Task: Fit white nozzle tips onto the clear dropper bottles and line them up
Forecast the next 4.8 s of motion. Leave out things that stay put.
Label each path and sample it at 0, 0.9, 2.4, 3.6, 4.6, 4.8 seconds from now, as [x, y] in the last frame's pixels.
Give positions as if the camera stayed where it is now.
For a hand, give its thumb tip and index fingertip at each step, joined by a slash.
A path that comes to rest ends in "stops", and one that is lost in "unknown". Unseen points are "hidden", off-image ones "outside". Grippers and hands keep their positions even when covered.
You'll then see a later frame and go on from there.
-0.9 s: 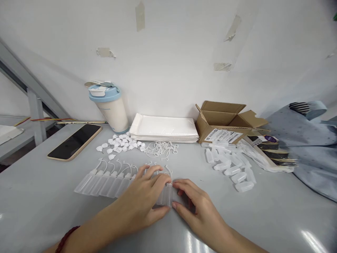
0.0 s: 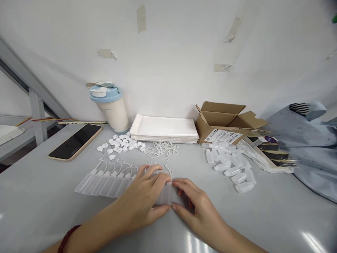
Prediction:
clear dropper bottle: hidden hidden hidden [200, 169] [188, 192] [188, 192]
white nozzle tip with tether: hidden hidden hidden [180, 154] [186, 187] [187, 186]
left hand: [165, 200]/[170, 185] [164, 201]/[171, 186] [160, 177]/[161, 169] [180, 154]/[182, 157] [179, 189]/[184, 192] [177, 190]/[187, 189]
right hand: [176, 204]/[169, 186] [176, 205]/[169, 186] [208, 158]/[205, 157] [200, 168]/[196, 160] [181, 198]/[182, 189] [181, 200]/[186, 189]

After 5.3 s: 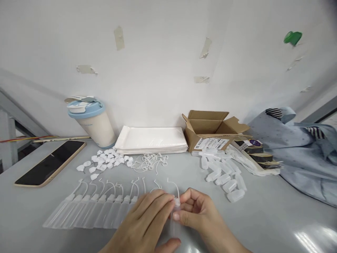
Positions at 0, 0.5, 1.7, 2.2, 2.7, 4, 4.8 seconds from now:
clear dropper bottle: [175, 219] [171, 211] [172, 213] [172, 214] [168, 214] [167, 212] [164, 213]
white nozzle tip with tether: [176, 201] [171, 195] [176, 195] [174, 197] [170, 199] [166, 196] [166, 196]
left hand: [177, 231]/[176, 204] [172, 223]/[172, 205] [170, 219]/[174, 202] [170, 217]/[175, 198] [163, 215]/[173, 200] [162, 219]/[171, 203] [162, 220]/[171, 201]
right hand: [172, 225]/[181, 207] [170, 217]/[173, 200] [172, 212]/[173, 198] [170, 213]/[169, 201] [168, 213]/[164, 203] [172, 226]/[164, 204] [171, 228]/[164, 202]

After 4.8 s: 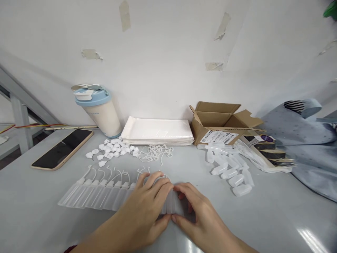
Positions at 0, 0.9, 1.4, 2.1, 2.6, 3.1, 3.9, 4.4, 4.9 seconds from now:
clear dropper bottle: hidden hidden hidden hidden [203, 158] [194, 178] [183, 197] [179, 200] [179, 207]
white nozzle tip with tether: hidden hidden hidden hidden [138, 156] [159, 175] [172, 193] [172, 194] [175, 197]
left hand: [166, 207]/[176, 191] [167, 211]/[175, 195] [141, 162]/[145, 166] [138, 158]/[142, 155] [137, 158]/[140, 155] [155, 175]/[156, 171] [167, 189]/[168, 187] [172, 192]/[176, 197] [171, 202]/[174, 201]
right hand: [176, 215]/[169, 191] [194, 171]/[193, 162] [198, 164]/[202, 156] [208, 161]/[200, 159] [209, 161]/[200, 157] [195, 177]/[189, 170] [186, 206]/[179, 197] [187, 210]/[171, 196] [182, 208]/[171, 193]

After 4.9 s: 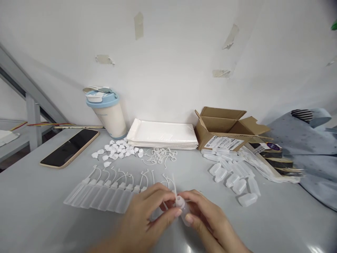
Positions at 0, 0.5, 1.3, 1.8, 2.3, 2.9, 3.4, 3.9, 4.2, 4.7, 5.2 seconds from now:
clear dropper bottle: [184, 213] [183, 224] [183, 214] [184, 209] [182, 209] stops
white nozzle tip with tether: [180, 202] [181, 205] [184, 196] [183, 193] stops
left hand: [176, 208]/[179, 207] [185, 228]/[185, 198] [177, 217]/[184, 201] [175, 217]/[185, 196] [172, 214]/[182, 203] [173, 217]/[182, 202] [175, 218]/[176, 200] [159, 180]/[163, 177] [146, 169]/[155, 165] [156, 171]/[157, 170] [156, 170]/[157, 163]
right hand: [187, 214]/[176, 197] [186, 215]/[178, 190] [185, 208]/[189, 174] [189, 198]/[188, 175] [190, 201]/[185, 178] [190, 201]/[184, 180] [190, 201]/[184, 181] [191, 200]/[185, 181] [207, 175]/[202, 165] [222, 177]/[208, 167] [228, 181]/[206, 171]

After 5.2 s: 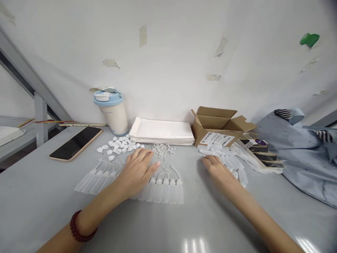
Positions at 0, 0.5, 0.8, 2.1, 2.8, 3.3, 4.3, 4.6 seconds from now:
clear dropper bottle: hidden [197, 171] [194, 181] [187, 207] [186, 199] [190, 204] [188, 199] [187, 194]
white nozzle tip with tether: hidden hidden hidden [178, 201] [183, 193] [190, 189] [188, 185] [189, 181]
left hand: [157, 162]/[157, 156] [168, 184]/[174, 189] [173, 199]/[177, 197] [180, 199]/[179, 202] [175, 198]/[178, 192] [187, 208]/[189, 192] [177, 200]/[187, 190] [180, 196]/[188, 185]
right hand: [220, 171]/[201, 164] [198, 173]/[191, 163] [191, 183]/[189, 178] [180, 218]/[179, 190] [184, 205]/[183, 194] [189, 195]/[193, 193] [185, 190]/[184, 190] [188, 186]/[186, 186]

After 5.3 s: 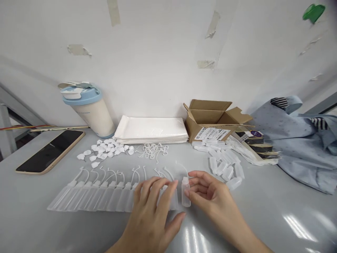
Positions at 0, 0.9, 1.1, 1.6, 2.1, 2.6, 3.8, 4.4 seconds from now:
clear dropper bottle: hidden hidden hidden hidden [214, 163] [209, 161] [197, 179] [184, 196]
white nozzle tip with tether: hidden hidden hidden hidden hidden hidden [155, 176] [170, 193]
left hand: [177, 205]/[178, 186] [163, 195]/[161, 171] [163, 195]/[161, 170] [149, 176]/[151, 164] [151, 175]/[155, 163] [153, 166]/[156, 159] [152, 175]/[152, 175] [165, 196]/[170, 199]
right hand: [183, 190]/[186, 177] [183, 192]/[179, 191] [184, 191]/[179, 189] [197, 176]/[192, 179] [214, 163]/[210, 161] [209, 166]/[204, 166] [199, 178]/[198, 160] [185, 196]/[188, 192]

